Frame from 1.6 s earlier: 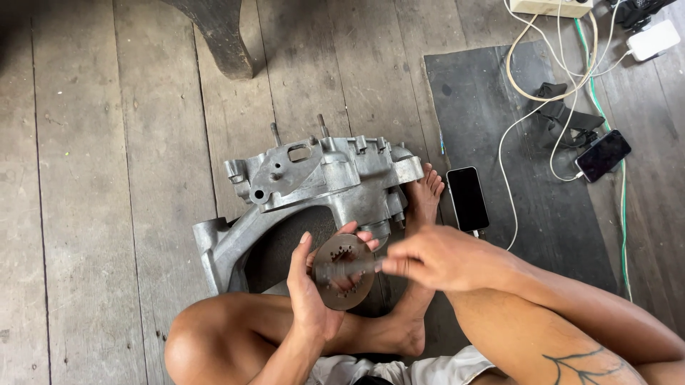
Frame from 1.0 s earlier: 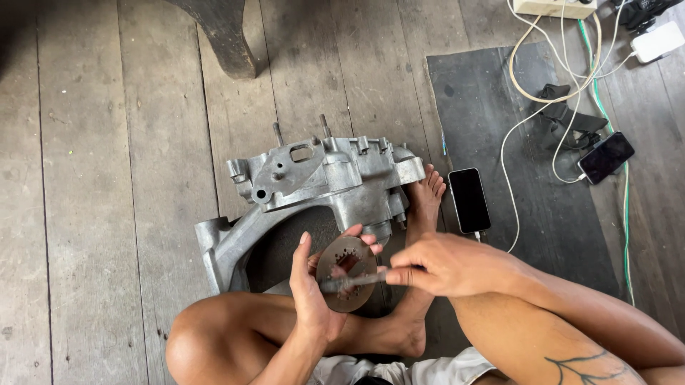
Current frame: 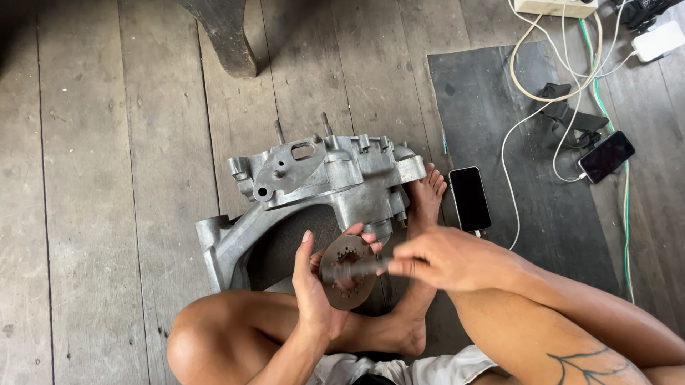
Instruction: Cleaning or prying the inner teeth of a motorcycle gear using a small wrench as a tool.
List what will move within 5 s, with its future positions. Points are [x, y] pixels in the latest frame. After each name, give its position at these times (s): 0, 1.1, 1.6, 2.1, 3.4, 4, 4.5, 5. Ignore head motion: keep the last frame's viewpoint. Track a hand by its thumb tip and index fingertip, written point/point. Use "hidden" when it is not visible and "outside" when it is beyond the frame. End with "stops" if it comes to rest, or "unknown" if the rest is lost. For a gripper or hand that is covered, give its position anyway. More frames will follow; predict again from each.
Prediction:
round metal plate with inner teeth: [348, 273] [347, 271] [346, 272] [347, 272] [306, 259] [307, 258] [319, 261] [321, 260]
small grey toothbrush-like tool: [364, 268] [364, 275] [361, 261] [363, 279] [372, 262] [371, 272] [374, 262] [374, 251]
left hand: [310, 234]/[364, 227] [308, 234]/[361, 227] [307, 234]/[360, 227] [306, 234]/[360, 227] [251, 246]/[294, 214] [253, 246]/[296, 215] [271, 244]/[315, 216] [276, 241]/[318, 215]
right hand: [387, 270]/[424, 277] [386, 274]/[426, 276] [388, 264]/[388, 276] [387, 278]/[424, 283] [393, 263]/[427, 272] [392, 271]/[429, 277] [394, 265]/[427, 272] [397, 253]/[425, 274]

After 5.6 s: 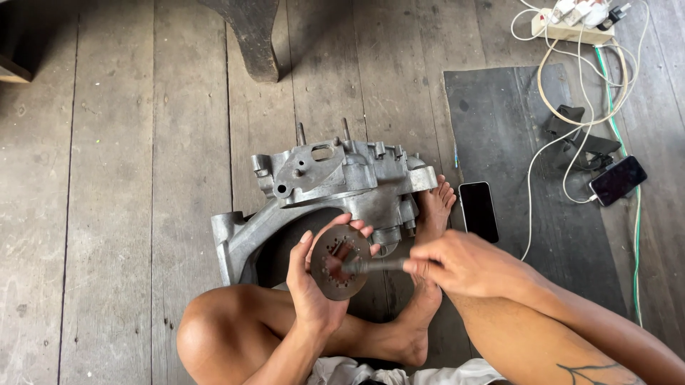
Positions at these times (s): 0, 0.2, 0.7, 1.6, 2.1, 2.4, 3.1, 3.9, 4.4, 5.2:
round metal plate with inner teeth: [340, 262] [345, 265] [350, 265] [348, 264] [344, 264] [344, 265] [341, 262] [322, 254] stops
small grey toothbrush-like tool: [382, 265] [383, 260] [384, 256] [384, 251] [392, 236] [385, 254] [389, 263] [395, 271] [397, 266] [389, 262]
left hand: [308, 234]/[348, 217] [320, 233]/[358, 222] [334, 234]/[361, 222] [336, 234]/[361, 220] [323, 234]/[353, 224] [323, 234]/[355, 221] [320, 232]/[353, 220] [289, 230]/[332, 209] [286, 233]/[326, 210] [283, 234]/[323, 211]
right hand: [402, 268]/[432, 284] [406, 262]/[431, 276] [410, 257]/[433, 267] [412, 253]/[433, 261] [418, 242]/[440, 255] [413, 255]/[434, 269] [416, 269]/[433, 280] [420, 273]/[451, 284] [423, 269]/[444, 282] [417, 269]/[416, 283]

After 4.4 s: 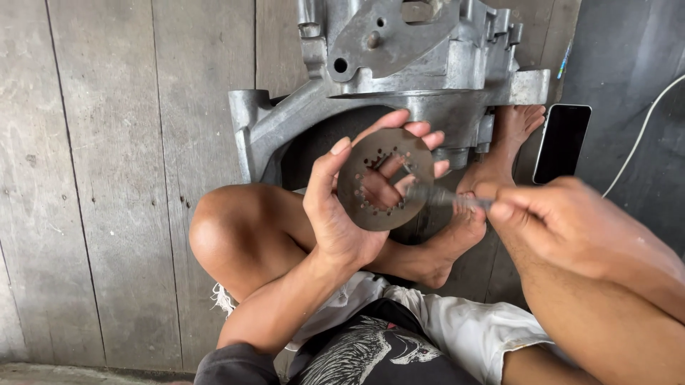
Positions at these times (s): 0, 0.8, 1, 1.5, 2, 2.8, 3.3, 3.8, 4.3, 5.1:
small grey toothbrush-like tool: [460, 200] [452, 195] [455, 196] [442, 217] [446, 205] [450, 199] [441, 216] [440, 221] [446, 209] [459, 179]
right hand: [497, 212]/[516, 232] [490, 212]/[479, 226] [490, 208]/[481, 223] [479, 224]/[505, 243] [481, 215]/[494, 237] [486, 210]/[527, 228] [481, 222]/[483, 233] [478, 225]/[501, 238] [480, 215]/[521, 232] [494, 197]/[515, 223]

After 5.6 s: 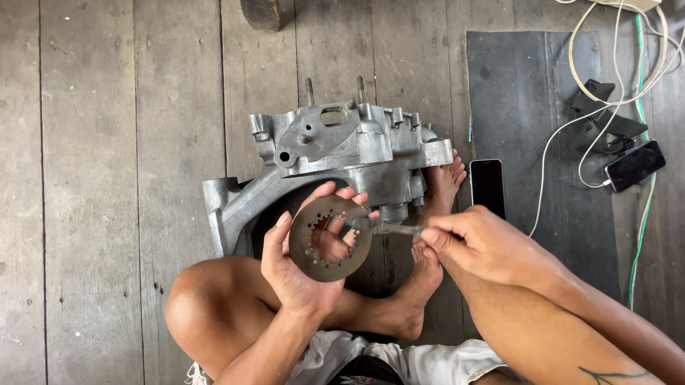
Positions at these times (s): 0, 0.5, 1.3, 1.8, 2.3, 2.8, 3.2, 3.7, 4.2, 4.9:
round metal plate with inner teeth: [330, 237] [330, 237] [353, 248] [355, 247] [340, 240] [361, 251] [349, 244] [357, 245] [347, 243] [313, 234]
small grey toothbrush-like tool: [393, 228] [392, 232] [387, 224] [369, 270] [380, 266] [368, 237] [385, 215] [370, 248] [377, 266] [389, 266]
left hand: [288, 216]/[332, 189] [287, 214]/[331, 187] [321, 227]/[365, 196] [306, 212]/[373, 198] [293, 213]/[348, 191] [315, 218]/[374, 201] [304, 209]/[357, 196] [308, 207]/[373, 195] [292, 215]/[358, 192] [257, 215]/[310, 188]
right hand: [423, 238]/[442, 257] [422, 239]/[436, 257] [413, 234]/[439, 252] [398, 271]/[430, 273] [409, 267]/[441, 270] [398, 242]/[420, 251] [414, 227]/[437, 247] [397, 239]/[433, 266] [402, 259]/[442, 272] [417, 269]/[431, 275]

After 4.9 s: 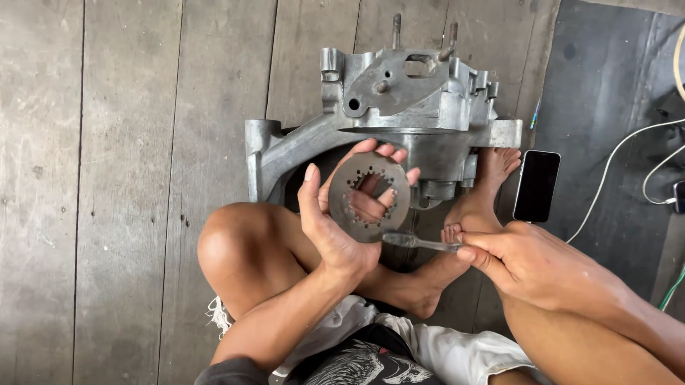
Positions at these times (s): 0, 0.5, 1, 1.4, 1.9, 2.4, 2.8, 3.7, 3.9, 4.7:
round metal plate with inner teeth: [369, 198] [373, 198] [379, 201] [388, 204] [408, 220] [413, 224] [412, 223] stops
small grey toothbrush-like tool: [430, 245] [439, 224] [438, 217] [425, 240] [431, 209] [424, 241] [440, 217] [437, 204] [426, 234] [435, 215]
left hand: [314, 166]/[374, 147] [318, 166]/[379, 147] [328, 169]/[384, 152] [340, 169]/[398, 154] [376, 171]/[436, 173] [377, 167]/[446, 178] [379, 166]/[445, 175] [387, 171]/[437, 172] [396, 176]/[439, 174] [402, 184]/[440, 175]
right hand: [462, 253]/[473, 263] [465, 243]/[482, 257] [469, 232]/[474, 254] [459, 248]/[474, 260] [461, 222]/[482, 248] [451, 247]/[488, 258] [465, 230]/[477, 255] [473, 217]/[481, 247] [460, 233]/[470, 258] [464, 223]/[468, 248]

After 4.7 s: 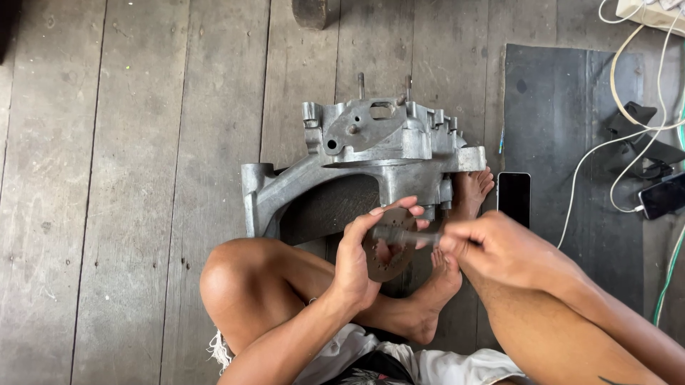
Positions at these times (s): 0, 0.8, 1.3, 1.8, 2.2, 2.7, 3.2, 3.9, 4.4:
round metal plate with inner teeth: [390, 244] [384, 238] [358, 229] [363, 228] [377, 234] [382, 231] [405, 220] [391, 216] [379, 216]
small grey toothbrush-like tool: [415, 236] [407, 265] [418, 239] [428, 217] [417, 209] [440, 207] [443, 225] [440, 219] [439, 207]
left hand: [381, 210]/[415, 200] [370, 209]/[406, 192] [313, 209]/[358, 180] [322, 201]/[365, 182] [350, 200]/[388, 186] [361, 190]/[397, 181] [387, 176]/[427, 171] [372, 185]/[407, 174] [350, 183]/[386, 169]
right hand: [442, 241]/[449, 265] [434, 258]/[457, 278] [442, 237]/[463, 270] [452, 226]/[450, 239] [450, 224]/[420, 199] [469, 239]/[458, 208] [468, 234]/[481, 251] [466, 223]/[466, 243] [471, 222]/[470, 227]

